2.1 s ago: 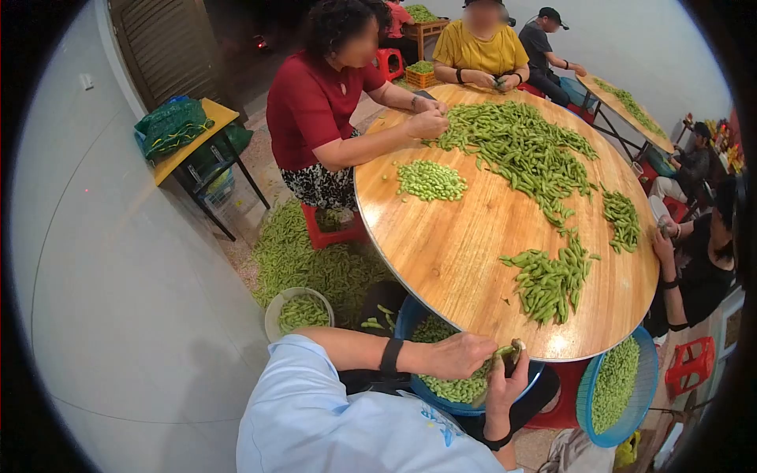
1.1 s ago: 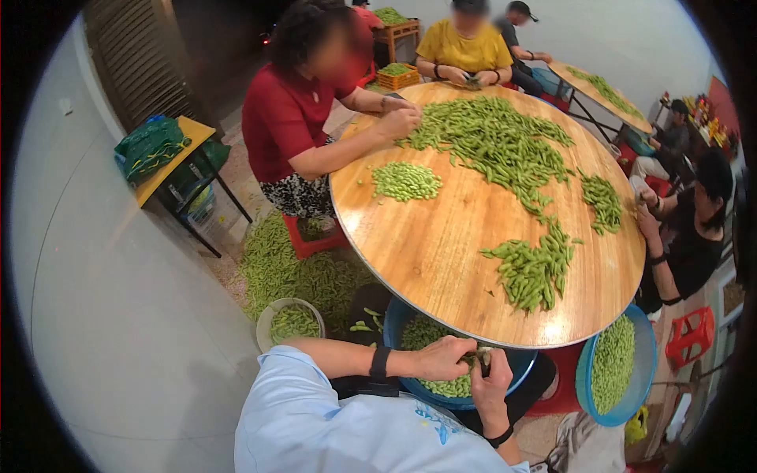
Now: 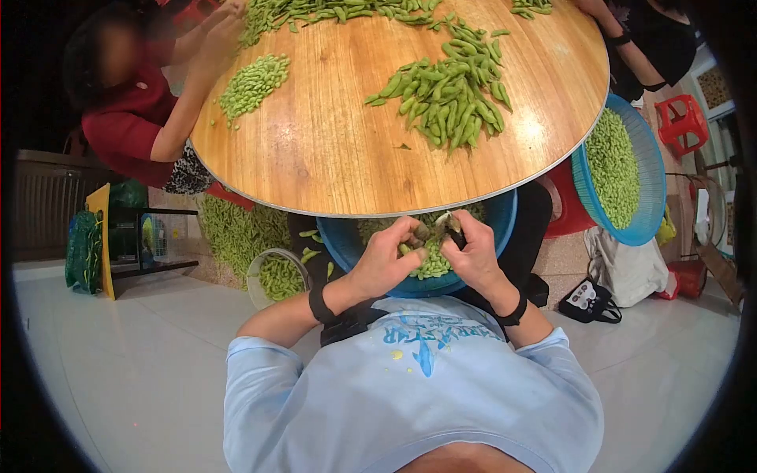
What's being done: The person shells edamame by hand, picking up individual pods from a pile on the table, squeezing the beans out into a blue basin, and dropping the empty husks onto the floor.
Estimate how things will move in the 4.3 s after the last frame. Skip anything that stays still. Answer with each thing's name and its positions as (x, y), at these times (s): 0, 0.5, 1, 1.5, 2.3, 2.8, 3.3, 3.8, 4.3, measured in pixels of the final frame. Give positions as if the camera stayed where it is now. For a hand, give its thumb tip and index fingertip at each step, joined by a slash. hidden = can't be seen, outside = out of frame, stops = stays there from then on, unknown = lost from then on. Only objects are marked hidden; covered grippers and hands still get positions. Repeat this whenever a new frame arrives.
small knife with cream handle: (455, 236) (443, 247) (443, 255) (440, 266) (435, 242) (440, 268) (437, 244) (434, 253) (462, 286)
green edamame pod: (410, 247) (420, 247) (411, 224) (422, 225) (415, 211) (401, 245) (404, 241) (408, 245) hidden
left hand: (419, 253)/(425, 243) (419, 253)/(419, 254) (406, 235)/(410, 233) (404, 232)/(416, 221) (401, 225)/(419, 214) (385, 236)/(396, 233) (403, 242)/(409, 244) (400, 251)/(409, 253) (375, 240)/(384, 237)
right hand: (448, 239)/(447, 226) (435, 249)/(433, 234) (416, 260)/(425, 240) (416, 240)/(423, 231) (409, 239)/(414, 227) (416, 252)/(416, 246) (417, 243)/(424, 229) (419, 248)/(423, 237) (453, 241)/(444, 242)

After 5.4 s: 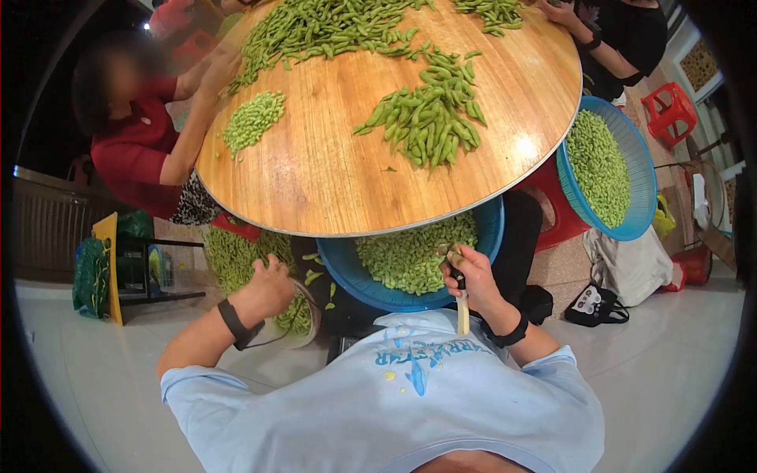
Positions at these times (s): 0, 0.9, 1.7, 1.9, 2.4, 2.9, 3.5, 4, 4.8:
small knife with cream handle: (461, 298) (457, 274) (439, 285) (446, 294) (440, 295) (438, 241) (443, 247) (447, 274) (456, 274)
green edamame pod: hidden (433, 197) (423, 216) (424, 224) (418, 218) (419, 230) (419, 247) hidden hidden
left hand: (282, 287)/(282, 278) (420, 206)/(422, 199) (407, 221)/(410, 223) (409, 227)/(416, 232) (409, 230)/(410, 228) (408, 239)/(408, 241) (402, 266)/(397, 267) (365, 224)/(364, 220) (433, 204)/(434, 204)
right hand: (451, 254)/(443, 254) (456, 224)/(441, 205) (435, 229)/(418, 217) (440, 233)/(418, 223) (432, 231)/(419, 227) (425, 240)/(431, 215) (436, 247)/(432, 230) (423, 257)/(418, 249) (459, 221)/(439, 204)

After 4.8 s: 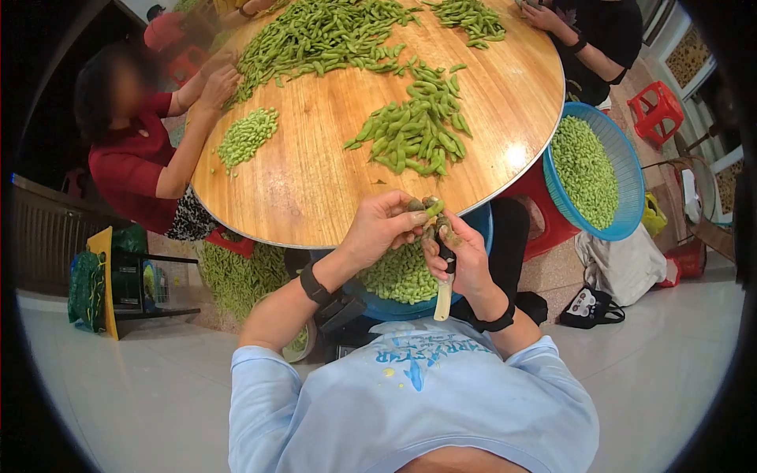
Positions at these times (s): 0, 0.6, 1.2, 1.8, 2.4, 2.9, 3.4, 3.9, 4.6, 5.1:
small knife with cream handle: (447, 279) (440, 293) (435, 297) (434, 243) (433, 263) (436, 264) (445, 270) (441, 268) (437, 274) (440, 279)
green edamame pod: (433, 209) (420, 224) (415, 225) (415, 245) (383, 270) hidden hidden hidden hidden hidden
green edamame pod: hidden hidden hidden hidden hidden hidden hidden (406, 176) (418, 217) (422, 221)
left hand: (422, 213)/(423, 213) (404, 228)/(404, 227) (401, 235)/(402, 234) (407, 256)/(411, 244) (366, 277)/(371, 266) (385, 175)/(397, 163) (384, 179)/(387, 173) (401, 189)/(402, 180) (412, 221)/(414, 218) (411, 222)/(413, 225)
right hand: (447, 228)/(428, 213) (433, 237)/(413, 223) (428, 235)/(411, 224) (425, 245)/(427, 224) (424, 268)/(422, 251) (419, 263)/(416, 247) (439, 236)/(427, 215) (441, 226)/(431, 200) (430, 235)/(418, 210) (433, 234)/(423, 222)

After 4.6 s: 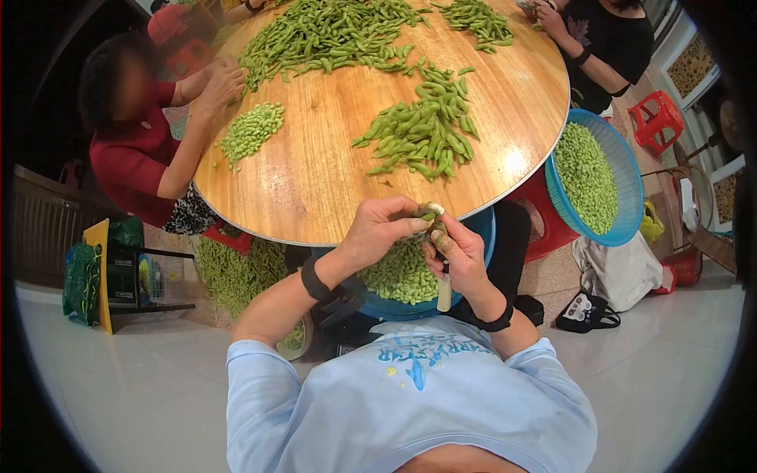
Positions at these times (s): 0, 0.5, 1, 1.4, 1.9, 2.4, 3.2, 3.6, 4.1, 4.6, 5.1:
small knife with cream handle: (445, 274) (447, 279) (446, 266) (448, 273) (446, 275) (446, 247) (431, 257) (430, 262) (440, 301) (436, 280) (433, 281)
green edamame pod: (427, 216) (431, 221) (430, 233) (421, 239) (424, 244) (419, 234) (412, 250) (409, 252) hidden hidden hidden
green edamame pod: hidden hidden hidden hidden hidden hidden hidden hidden hidden (390, 187) (411, 218)
left hand: (422, 220)/(423, 217) (420, 222)/(421, 224) (420, 234)/(418, 239) (415, 252)/(412, 237) (416, 251)/(414, 239) (415, 245)/(419, 246) (402, 259)/(400, 238) (398, 268)/(401, 246) (367, 196)/(366, 188) (375, 192)/(381, 188) (397, 225)/(401, 219)
right hand: (438, 235)/(426, 210) (442, 234)/(432, 222) (435, 235)/(431, 231) (432, 242)/(432, 245) (432, 246)/(432, 248) (431, 245)/(434, 230) (422, 258)/(423, 242) (421, 264)/(419, 250) (424, 259)/(417, 256) (429, 233)/(413, 219) (425, 236)/(408, 214)

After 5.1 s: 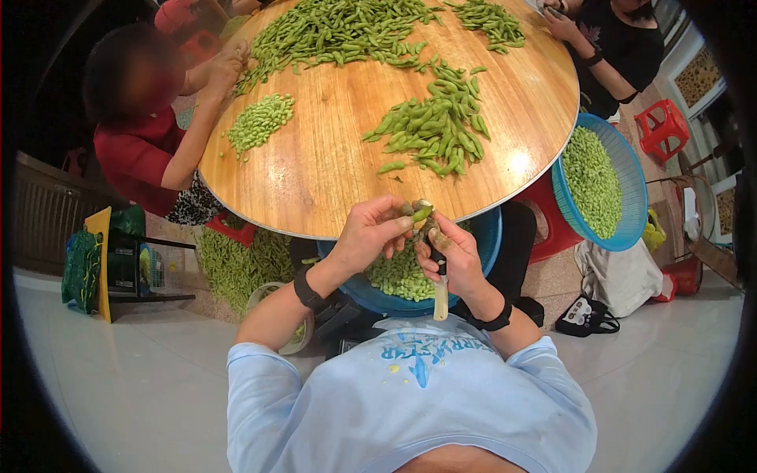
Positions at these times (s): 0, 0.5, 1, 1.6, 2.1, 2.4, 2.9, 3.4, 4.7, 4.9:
small knife with cream handle: (441, 278) (442, 280) (454, 292) (452, 297) (452, 266) (455, 249) (472, 267) (441, 298) (442, 282) (442, 281)
green edamame pod: (421, 214) (423, 221) (427, 226) (427, 223) (431, 234) (426, 245) (425, 249) hidden hidden hidden
green edamame pod: (392, 167) (392, 167) (392, 167) (392, 167) (392, 167) (392, 167) (392, 167) (392, 167) (424, 216) (424, 220)
left hand: (407, 220)/(412, 215) (411, 227)/(416, 218) (411, 228)/(420, 223) (419, 235)/(418, 226) (427, 234)/(429, 235) (428, 248)/(429, 234) (421, 270)/(432, 242) (348, 226)/(343, 223) (411, 224)/(414, 223) (410, 226)/(415, 225)
right hand: (435, 232)/(418, 210) (435, 236)/(422, 210) (443, 236)/(425, 224) (441, 238)/(429, 232) (445, 231)/(436, 227) (439, 244)/(440, 236) (456, 248)/(452, 244) (433, 253)/(421, 258) (439, 231)/(418, 215) (437, 234)/(417, 218)

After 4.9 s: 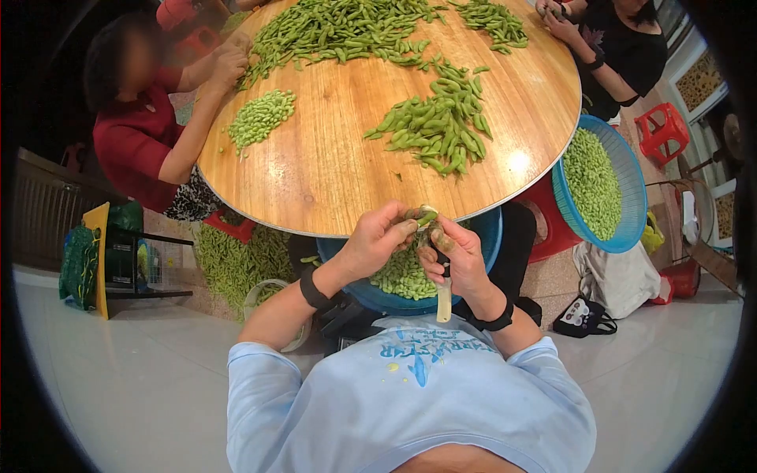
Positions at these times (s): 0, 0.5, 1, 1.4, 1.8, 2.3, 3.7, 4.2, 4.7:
small knife with cream handle: (444, 280) (448, 292) (442, 289) (440, 288) (444, 284) (441, 287) (443, 276) (436, 294) (437, 296)
green edamame pod: (426, 219) (423, 226) (418, 224) (415, 229) (413, 234) (413, 236) (419, 247) (407, 243) (414, 249)
left hand: (412, 225)/(417, 223) (411, 227)/(419, 230) (410, 240)/(410, 229) (407, 243)/(408, 233) (411, 246)/(405, 245) (412, 243)/(412, 247) (416, 252)/(418, 245) (404, 249)/(408, 237) (408, 250)/(412, 246)
right hand: (439, 233)/(419, 217) (441, 234)/(421, 228) (436, 233)/(420, 227) (434, 236)/(415, 222) (433, 241)/(414, 221) (427, 245)/(410, 226) (432, 246)/(425, 239) (428, 250)/(415, 246) (429, 260)/(411, 243)

